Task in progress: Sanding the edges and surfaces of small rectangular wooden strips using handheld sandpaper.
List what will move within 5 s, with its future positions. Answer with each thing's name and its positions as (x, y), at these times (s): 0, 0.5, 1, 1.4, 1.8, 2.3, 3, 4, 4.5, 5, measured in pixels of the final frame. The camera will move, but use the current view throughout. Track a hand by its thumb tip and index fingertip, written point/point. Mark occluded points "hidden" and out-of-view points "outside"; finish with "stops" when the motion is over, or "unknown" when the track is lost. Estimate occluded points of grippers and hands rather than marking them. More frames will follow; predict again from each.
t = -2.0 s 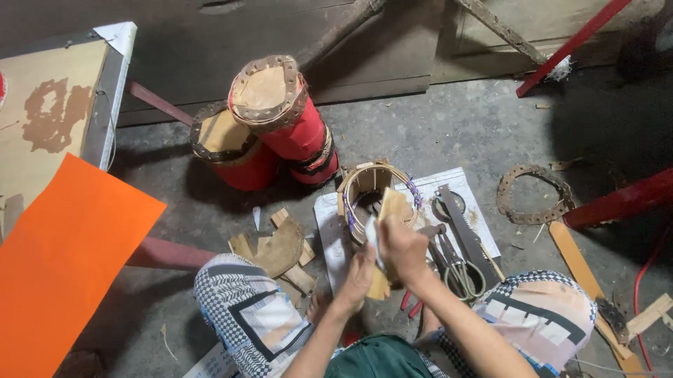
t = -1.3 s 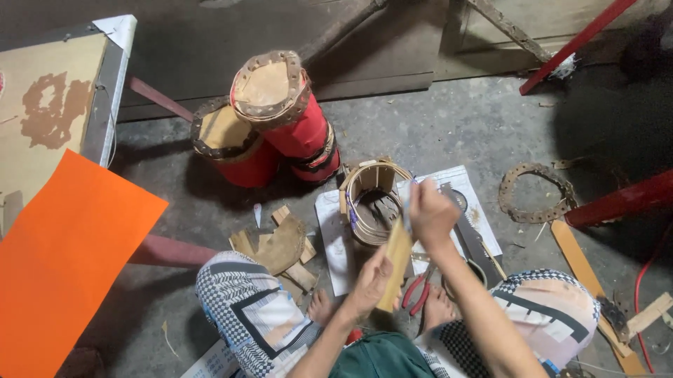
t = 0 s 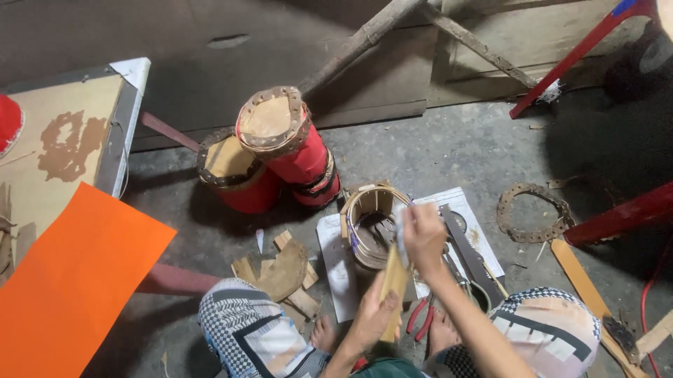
narrow yellowish wooden strip: (393, 289) (398, 290) (398, 283) (396, 283) (394, 276) (361, 248) (328, 236) (381, 247) (385, 238) (387, 259)
sandpaper piece, maroon with white printed back: (402, 233) (407, 227) (405, 228) (403, 228) (395, 229) (421, 238) (370, 249) (393, 239) (383, 250) (385, 241)
left hand: (396, 291)/(399, 269) (399, 303)/(399, 273) (403, 296)/(399, 264) (404, 295)/(395, 262) (404, 284)/(397, 259) (369, 260)/(374, 258) (349, 247)/(344, 241) (380, 256)/(390, 251) (374, 253)/(395, 248) (374, 265)/(391, 270)
right hand: (410, 209)/(408, 218) (409, 200)/(410, 207) (413, 201)/(413, 212) (411, 202)/(410, 211) (405, 204)/(405, 213) (409, 209)/(410, 224) (391, 231)/(388, 213) (391, 225)/(410, 198) (387, 228)/(392, 229) (389, 223)/(392, 231)

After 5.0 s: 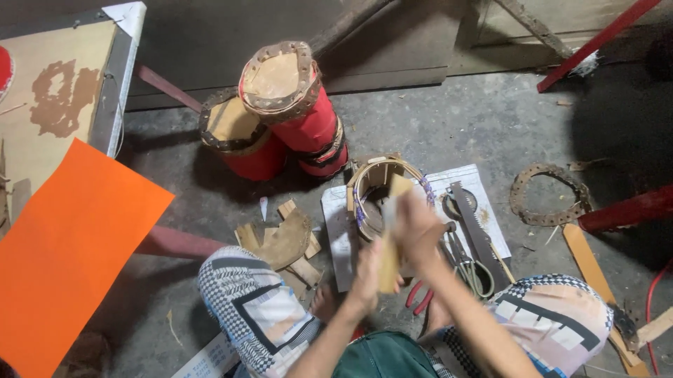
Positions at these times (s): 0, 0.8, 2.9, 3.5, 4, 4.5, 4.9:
narrow yellowish wooden strip: (392, 235) (402, 256) (354, 187) stops
wide pale wooden strip: (300, 228) (300, 228) (300, 228) (301, 241) (302, 237) (304, 224) (278, 195)
sandpaper piece, maroon with white printed back: (391, 217) (418, 201) (466, 190) (468, 197) (476, 205) (468, 200) (464, 203)
half-round tan leather scrap: (286, 240) (286, 240) (286, 240) (286, 240) (286, 240) (269, 212) (274, 211)
left hand: (378, 241)/(396, 246) (386, 255)/(409, 268) (284, 262)/(267, 280) (305, 248)/(301, 250) (304, 235)/(288, 237) (312, 224)/(314, 223) (289, 216)/(309, 200)
right hand: (398, 198)/(400, 207) (430, 175)/(430, 185) (486, 159)/(487, 163) (482, 168)/(483, 171) (485, 177)/(486, 183) (476, 172)/(478, 181) (471, 174)/(473, 182)

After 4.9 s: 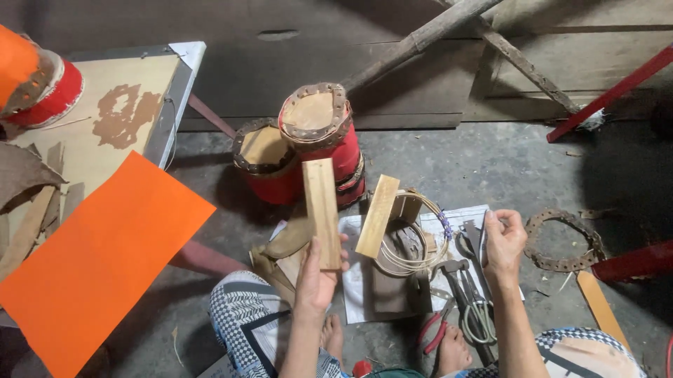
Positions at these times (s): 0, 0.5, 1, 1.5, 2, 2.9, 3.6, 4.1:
wide pale wooden strip: (322, 214) (385, 231) (413, 250) (395, 244) (394, 233) (425, 258) (428, 273) (423, 260)
sandpaper piece, maroon with white printed back: (483, 239) (475, 236) (481, 239) (459, 234) (422, 250) (456, 231) (443, 230) (425, 244)
left hand: (316, 237)/(334, 224) (372, 248)/(398, 240) (422, 271)/(411, 256) (421, 266)/(391, 234) (415, 259)/(386, 224) (414, 259)/(440, 265) (421, 268)/(437, 265) (413, 265)/(434, 280)
right hand: (490, 212)/(492, 220) (472, 214)/(475, 216) (475, 216)/(471, 216) (462, 209)/(460, 203) (426, 244)/(456, 199) (453, 222)/(458, 224) (456, 223)/(453, 246) (453, 231)/(448, 250)

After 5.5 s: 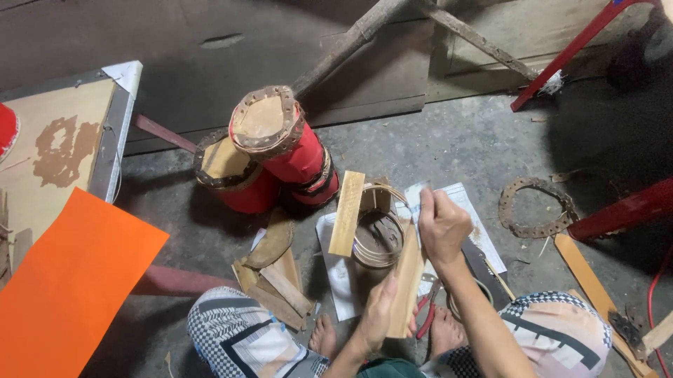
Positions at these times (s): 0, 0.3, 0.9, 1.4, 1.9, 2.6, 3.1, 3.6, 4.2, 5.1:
wide pale wooden strip: (406, 277) (403, 278) (390, 263) (398, 272) (395, 263) (410, 278) (405, 272) (392, 251) stops
sandpaper piece, maroon with white printed back: (416, 209) (411, 210) (410, 217) (397, 216) (404, 224) (422, 208) (413, 212) (383, 225) (393, 215) (388, 224)
left hand: (391, 273)/(413, 285) (390, 274)/(406, 272) (375, 264)/(399, 267) (393, 275)/(406, 261) (387, 270)/(387, 239) (405, 287)/(413, 272) (395, 271)/(404, 252) (381, 258)/(397, 269) (384, 263)/(397, 245) (381, 258)/(401, 260)
right hand: (422, 196)/(422, 225) (416, 195)/(418, 223) (425, 198)/(424, 226) (412, 200)/(420, 223) (409, 209)/(410, 237) (429, 196)/(426, 227) (421, 201)/(417, 229) (401, 207)/(399, 232) (409, 201)/(407, 226) (403, 207)/(402, 232)

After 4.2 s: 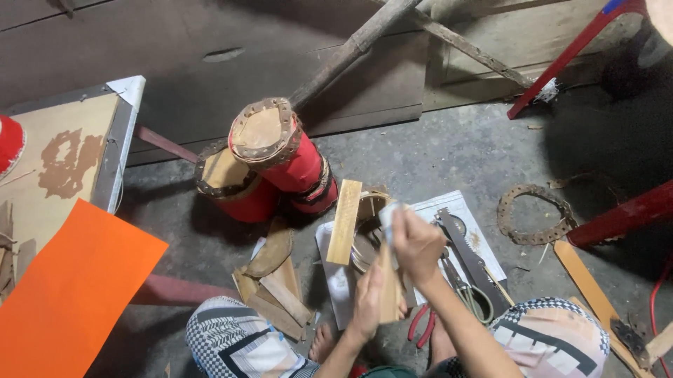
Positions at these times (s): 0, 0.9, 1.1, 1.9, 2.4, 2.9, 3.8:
wide pale wooden strip: (388, 267) (387, 263) (394, 275) (398, 276) (402, 286) (394, 295) (417, 263)
sandpaper piece, maroon with white printed back: (389, 224) (384, 232) (403, 218) (448, 217) (435, 231) (429, 231) (459, 221)
left hand: (380, 271)/(394, 253) (378, 266)/(398, 268) (380, 274)/(397, 264) (401, 289)/(406, 279) (418, 274)/(417, 271) (380, 238)/(398, 261) (389, 266)/(431, 276)
right hand: (404, 210)/(403, 234) (399, 215)/(399, 240) (412, 206)/(410, 232) (430, 203)/(427, 206) (423, 218)/(420, 232) (425, 216)/(418, 227) (451, 207)/(445, 219)

